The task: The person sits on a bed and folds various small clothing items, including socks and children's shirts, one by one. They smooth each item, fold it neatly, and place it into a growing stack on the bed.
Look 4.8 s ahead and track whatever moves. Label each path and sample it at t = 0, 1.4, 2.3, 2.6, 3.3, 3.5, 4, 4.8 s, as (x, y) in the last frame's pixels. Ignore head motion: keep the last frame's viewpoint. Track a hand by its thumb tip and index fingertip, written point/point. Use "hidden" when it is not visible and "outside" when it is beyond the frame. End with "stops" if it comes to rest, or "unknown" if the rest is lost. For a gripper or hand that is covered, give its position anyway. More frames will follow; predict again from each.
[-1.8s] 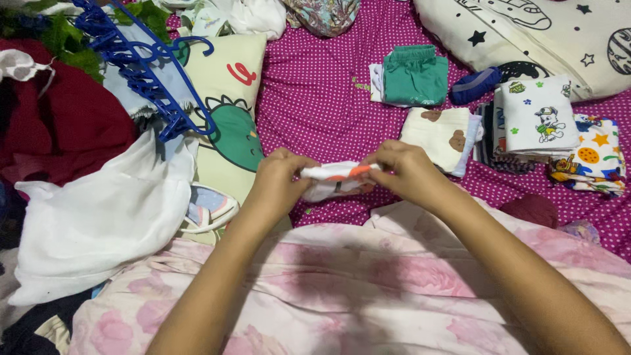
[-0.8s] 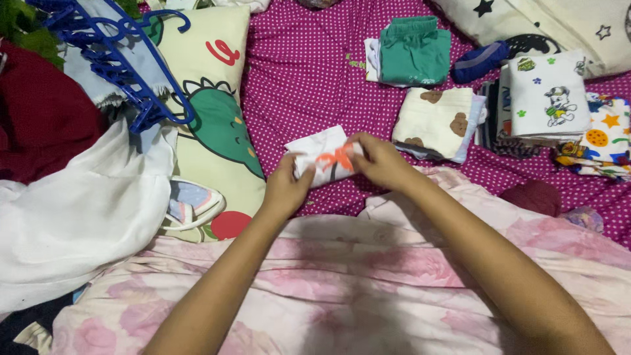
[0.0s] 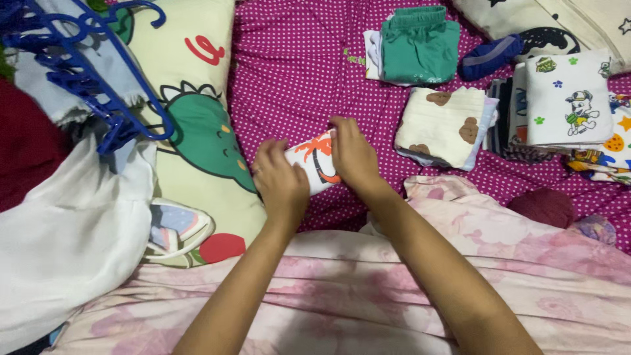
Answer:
white shirt with orange palm print: (315, 163) (343, 184) (603, 104) (613, 99) outside (622, 105) (630, 99) hidden
left hand: (293, 169)/(281, 146) (339, 220)/(302, 162) (485, 213)/(481, 163) (495, 214)/(493, 164) (493, 211)/(491, 159) (485, 209)/(486, 156) (444, 211)/(441, 164) (82, 227)/outside
right hand: (335, 133)/(335, 122) (352, 172)/(343, 156) (615, 129)/outside (618, 129)/outside (610, 104)/outside (569, 87)/(593, 52) (561, 75)/(594, 47) (136, 201)/(111, 169)

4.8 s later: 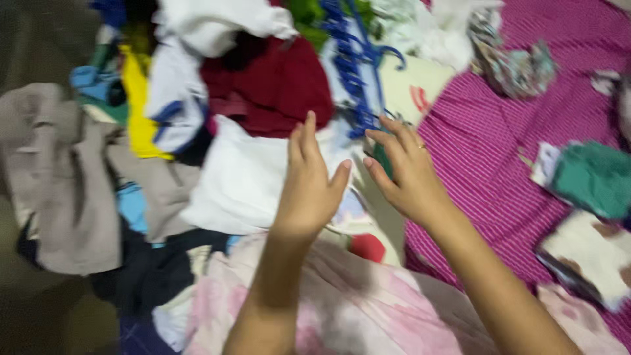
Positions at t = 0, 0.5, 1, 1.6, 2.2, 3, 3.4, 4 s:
white tank top with blue trim: (175, 94) (175, 94) (185, 88) (366, 145) (449, 223) (488, 258) (525, 196) (482, 210)
left hand: (350, 161)/(309, 109) (244, 148)/(208, 108) (216, 121)/(161, 110) (403, 205)/(392, 171) (436, 186)/(412, 155) (426, 218)/(429, 206) (429, 208)/(439, 198) (420, 223)/(431, 205)
right hand: (370, 164)/(373, 136) (261, 204)/(258, 166) (256, 185)/(247, 171) (393, 118)/(377, 108) (525, 253)/(516, 219) (607, 286)/(603, 249) (603, 273)/(594, 254) (506, 250)/(513, 232)

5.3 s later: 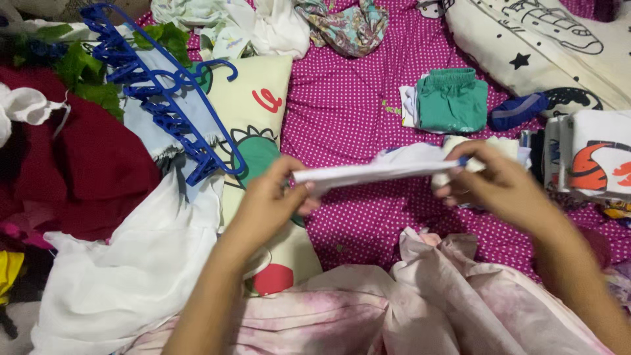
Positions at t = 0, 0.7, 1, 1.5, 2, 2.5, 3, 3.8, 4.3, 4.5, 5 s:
white tank top with blue trim: (380, 170) (380, 102) (369, 176) (373, 205) (375, 208) (374, 205) (373, 204) (374, 179) (375, 176) (373, 182) (365, 184)
left hand: (309, 192)/(306, 178) (305, 162)/(294, 149) (332, 219)/(325, 205) (333, 265)/(324, 249) (327, 183)/(314, 169) (318, 176)/(310, 167) (325, 175)/(311, 176) (300, 134)/(295, 141) (304, 135)/(304, 129) (314, 146)/(315, 138) (326, 151)/(322, 139)
right hand: (458, 173)/(448, 165) (439, 139)/(434, 123) (428, 201)/(418, 189) (424, 247)/(419, 240) (416, 168)/(410, 153) (431, 158)/(428, 147) (435, 165)/(437, 155) (461, 147)/(462, 143) (475, 168)/(457, 155) (456, 183)/(451, 163) (413, 172)/(411, 167)

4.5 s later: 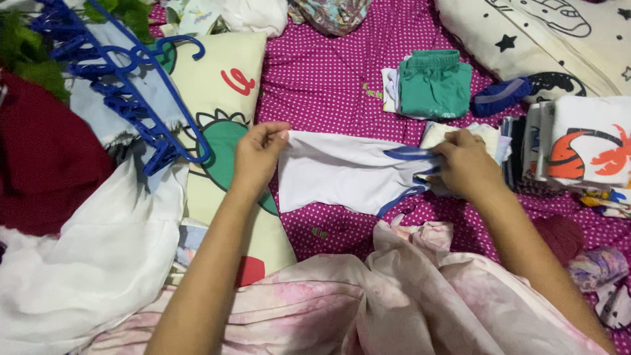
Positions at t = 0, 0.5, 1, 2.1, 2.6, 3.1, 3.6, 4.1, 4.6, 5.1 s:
white tank top with blue trim: (350, 172) (342, 174) (341, 157) (383, 133) (370, 203) (351, 169) (357, 184) (357, 193) (352, 197) (351, 194)
left hand: (286, 132)/(288, 124) (300, 138)/(296, 125) (273, 119)/(268, 112) (243, 139)/(248, 127) (253, 159)/(258, 160) (282, 132)/(282, 139) (302, 205)/(292, 200) (302, 236)/(291, 225) (292, 224)/(290, 214) (295, 214)/(296, 210)
right hand: (436, 174)/(432, 153) (393, 161)/(392, 156) (421, 127)/(424, 123) (520, 121)/(527, 104) (471, 160)/(464, 148) (421, 130)/(421, 127) (428, 165)/(431, 155) (441, 183)/(441, 177) (433, 202)/(420, 188) (424, 207)/(413, 193)

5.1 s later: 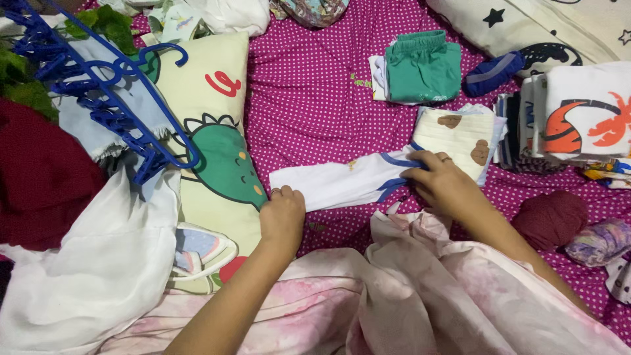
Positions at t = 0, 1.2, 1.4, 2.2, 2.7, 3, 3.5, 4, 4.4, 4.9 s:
white tank top with blue trim: (343, 182) (337, 182) (331, 178) (335, 167) (333, 159) (332, 155) (337, 167) (344, 166) (352, 155) (350, 164)
left hand: (290, 207)/(291, 203) (314, 149)/(340, 151) (304, 145)/(338, 149) (313, 154)/(314, 151) (288, 140)/(291, 140) (282, 135)/(286, 136) (321, 167)/(311, 146) (310, 157)/(301, 139) (321, 163)/(302, 133) (326, 187)/(317, 134)
right hand: (417, 188)/(404, 175) (385, 129)/(391, 101) (362, 158)/(364, 123) (367, 157)/(370, 145) (373, 149)/(377, 144) (376, 141)/(380, 139) (368, 155)/(358, 138) (380, 147)/(373, 123) (373, 166)/(372, 111) (386, 159)/(380, 121)

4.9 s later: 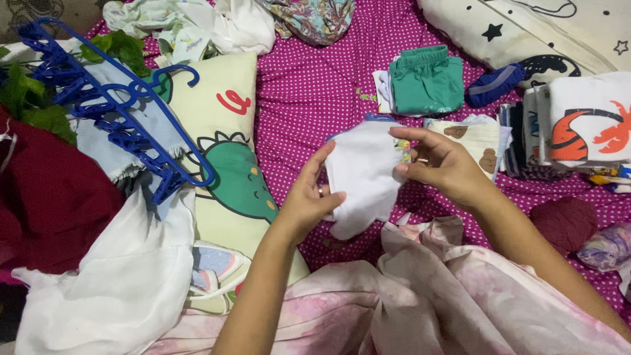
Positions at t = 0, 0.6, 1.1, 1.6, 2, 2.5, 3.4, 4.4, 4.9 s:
white tank top with blue trim: (364, 176) (366, 170) (363, 109) (349, 196) (346, 175) (345, 177) (344, 174) (345, 182) (345, 182)
left hand: (341, 199)/(330, 147) (337, 186)/(331, 150) (330, 154)/(326, 136) (337, 240)/(335, 226) (323, 168)/(319, 163) (322, 168)/(319, 158) (358, 199)/(351, 166) (336, 193)/(324, 169) (341, 194)/(325, 167)
right hand: (400, 171)/(392, 133) (404, 168)/(396, 144) (418, 122)/(408, 117) (387, 221)/(385, 216) (369, 160)/(370, 155) (368, 160)/(368, 153) (350, 186)/(339, 163) (374, 187)/(367, 163) (352, 194)/(347, 170)

